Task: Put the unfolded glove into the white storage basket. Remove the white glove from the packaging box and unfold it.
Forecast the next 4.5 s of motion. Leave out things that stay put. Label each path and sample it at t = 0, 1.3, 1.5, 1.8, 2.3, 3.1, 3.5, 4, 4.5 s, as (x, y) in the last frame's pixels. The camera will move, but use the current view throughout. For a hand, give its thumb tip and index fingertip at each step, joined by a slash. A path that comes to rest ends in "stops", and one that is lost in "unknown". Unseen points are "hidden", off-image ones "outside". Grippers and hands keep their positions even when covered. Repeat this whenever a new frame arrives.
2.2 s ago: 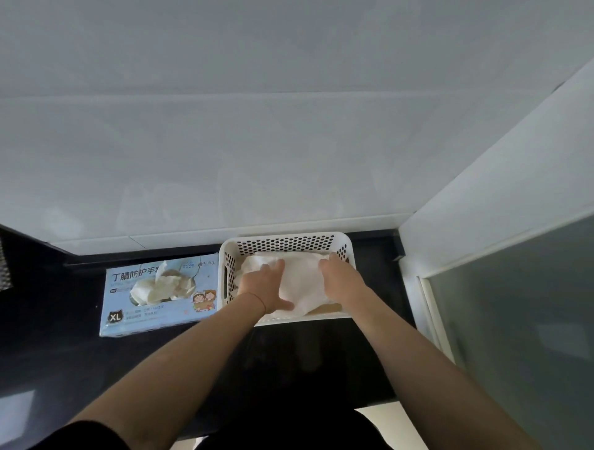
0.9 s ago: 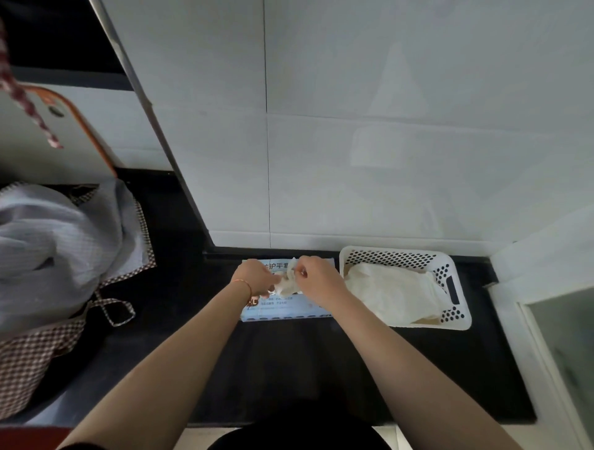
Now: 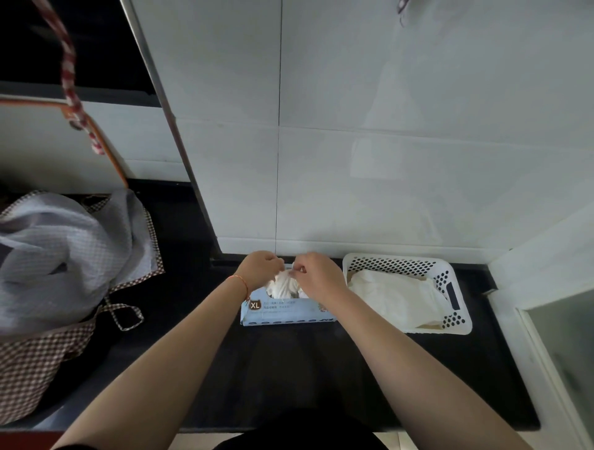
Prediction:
white disposable glove: (284, 284) (283, 228) (291, 247) (310, 264) (347, 276) (377, 297) (396, 297) (404, 298) (406, 298)
left hand: (279, 262)/(281, 271) (278, 209)/(280, 218) (283, 213)/(283, 222) (318, 249)/(313, 250) (330, 265)/(329, 267) (363, 270)/(360, 272) (372, 264)/(370, 260) (369, 288)/(368, 281) (399, 308)/(383, 277)
right hand: (291, 268)/(298, 278) (278, 242)/(302, 197) (303, 226)/(301, 221) (337, 222)/(331, 225) (349, 224)/(354, 233) (412, 290)/(406, 288) (427, 300)/(415, 283) (440, 294)/(428, 285) (441, 297)/(429, 287)

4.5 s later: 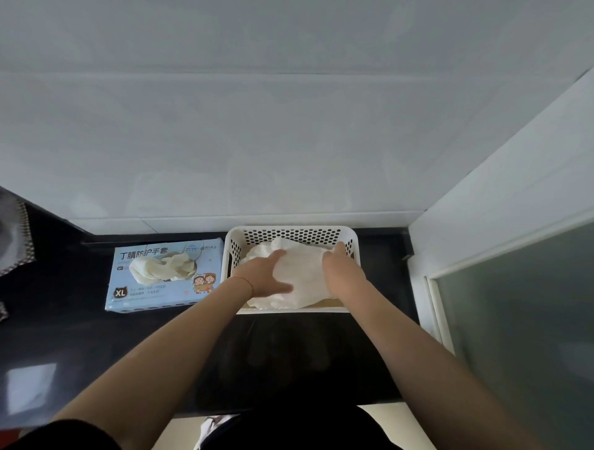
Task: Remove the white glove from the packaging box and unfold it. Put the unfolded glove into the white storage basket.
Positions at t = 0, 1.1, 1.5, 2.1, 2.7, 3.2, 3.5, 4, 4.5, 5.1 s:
white disposable glove: (297, 274) (273, 279) (244, 293) stops
white disposable glove: (161, 268) (161, 268) (161, 268) (141, 271) (127, 261) (141, 265) (149, 265) (87, 232) (115, 273) (127, 284)
left hand: (290, 285)/(282, 250) (261, 256)/(268, 250) (152, 271)/(138, 257) (131, 254)/(123, 265) (143, 278)/(142, 243) (144, 259)/(137, 251) (138, 267)/(130, 268) (73, 200)/(74, 216) (95, 243)/(117, 248) (127, 259)/(130, 250)
right hand: (338, 270)/(331, 258) (302, 261)/(302, 254) (197, 262)/(199, 270) (161, 255)/(158, 245) (136, 233)/(132, 237) (130, 208)/(117, 206) (160, 237)/(150, 237) (59, 250)/(105, 185) (124, 224)/(135, 233) (107, 241)/(128, 250)

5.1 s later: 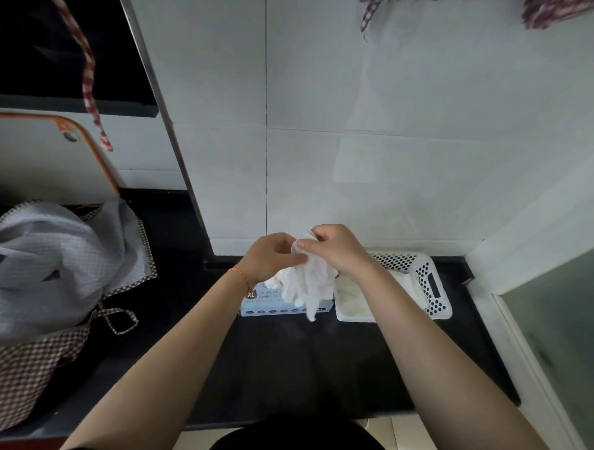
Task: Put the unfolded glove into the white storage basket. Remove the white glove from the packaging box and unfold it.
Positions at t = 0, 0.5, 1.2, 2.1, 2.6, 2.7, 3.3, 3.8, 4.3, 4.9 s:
white disposable glove: (306, 276) (323, 274) (335, 281) (382, 288) (392, 287) (389, 288) (394, 288) (383, 291) stops
left hand: (302, 258)/(299, 253) (312, 269)/(302, 274) (327, 258)/(321, 266) (350, 257)/(354, 251) (381, 304)/(369, 293) (373, 308)/(362, 297) (382, 290)/(370, 271) (370, 312)/(368, 272) (340, 259)/(335, 261) (263, 253)/(261, 262)
right hand: (298, 242)/(322, 246) (318, 235)/(326, 247) (375, 265)/(366, 260) (418, 290)/(403, 273) (425, 285)/(408, 271) (425, 288)/(408, 273) (422, 282)/(413, 280) (402, 307)/(393, 277) (352, 261)/(354, 261) (307, 256)/(306, 261)

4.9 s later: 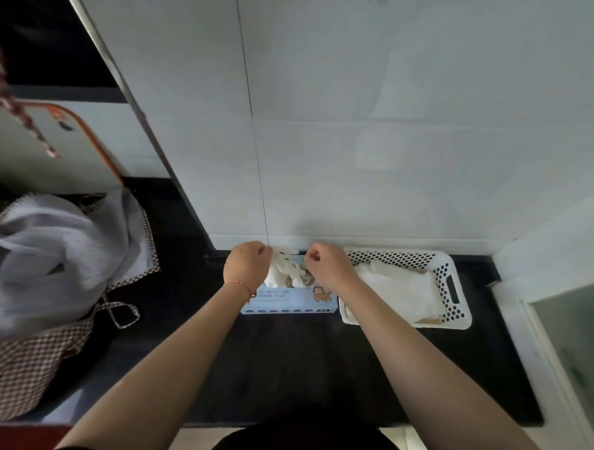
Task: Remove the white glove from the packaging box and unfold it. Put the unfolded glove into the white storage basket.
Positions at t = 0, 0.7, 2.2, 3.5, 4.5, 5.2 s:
white disposable glove: (281, 270) (278, 271) (305, 255) (364, 292) (404, 296) (403, 296)
left hand: (262, 253)/(258, 263) (273, 242)/(271, 253) (301, 246)/(296, 241) (359, 256)/(361, 249) (394, 266)/(402, 262) (398, 261)/(395, 264)
right hand: (309, 257)/(307, 262) (279, 262)/(285, 260) (321, 216)/(320, 220) (412, 294)/(398, 272) (437, 279)/(420, 275) (439, 289)/(421, 276)

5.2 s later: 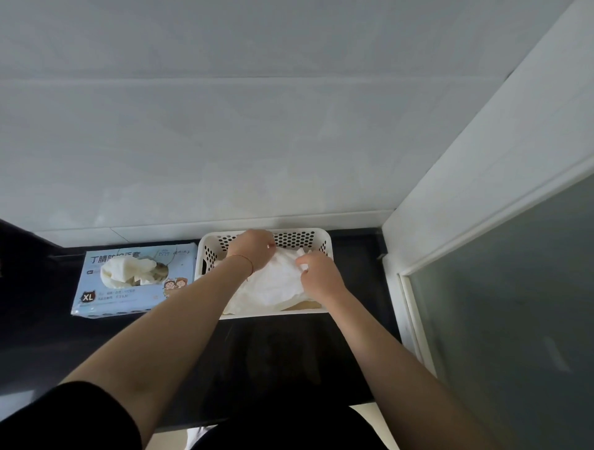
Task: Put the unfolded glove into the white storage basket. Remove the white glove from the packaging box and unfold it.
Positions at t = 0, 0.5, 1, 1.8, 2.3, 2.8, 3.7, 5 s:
white disposable glove: (274, 280) (276, 277) (269, 276) (220, 287) stops
white disposable glove: (129, 272) (129, 272) (129, 272) (136, 270) (115, 263) (118, 271) (98, 266) (102, 261)
left hand: (271, 243)/(272, 246) (265, 281)/(257, 254) (262, 303)/(257, 263) (112, 262)/(103, 262) (88, 231)/(79, 249) (95, 252)/(104, 245) (77, 229)/(80, 235) (96, 256)/(107, 252)
right hand: (310, 270)/(296, 257) (310, 273)/(310, 264) (285, 290)/(298, 256) (160, 262)/(158, 274) (127, 249)/(122, 250) (119, 261)/(125, 250) (91, 240)/(91, 219) (103, 214)/(115, 212)

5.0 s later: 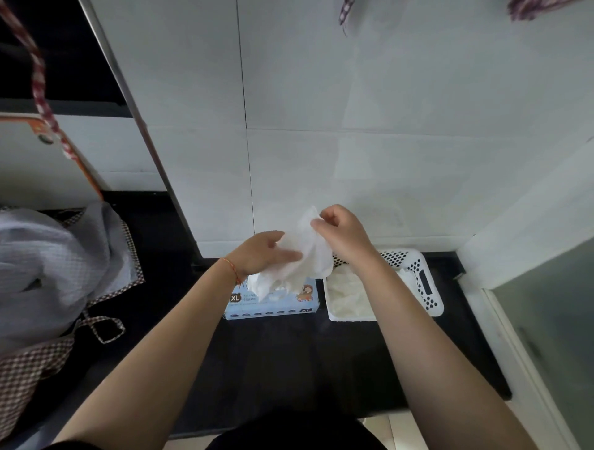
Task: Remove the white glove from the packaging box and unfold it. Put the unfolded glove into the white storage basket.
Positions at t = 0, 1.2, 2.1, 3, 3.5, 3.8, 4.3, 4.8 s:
white disposable glove: (297, 258) (358, 293) (384, 287) stops
white disposable glove: hidden (263, 280) (263, 280) (263, 280) (278, 275) (269, 272) (272, 226) (320, 251)
left hand: (302, 252)/(299, 252) (344, 273)/(337, 268) (350, 260)/(352, 248) (331, 257)/(323, 259) (266, 258)/(264, 269) (258, 247)/(253, 260) (260, 203)/(267, 218) (303, 219)/(311, 235)
right hand: (314, 221)/(317, 221) (392, 278)/(385, 274) (415, 284)/(404, 278) (350, 270)/(348, 266) (297, 267)/(301, 272) (292, 261)/(293, 266) (275, 242)/(281, 234) (319, 247)/(319, 238)

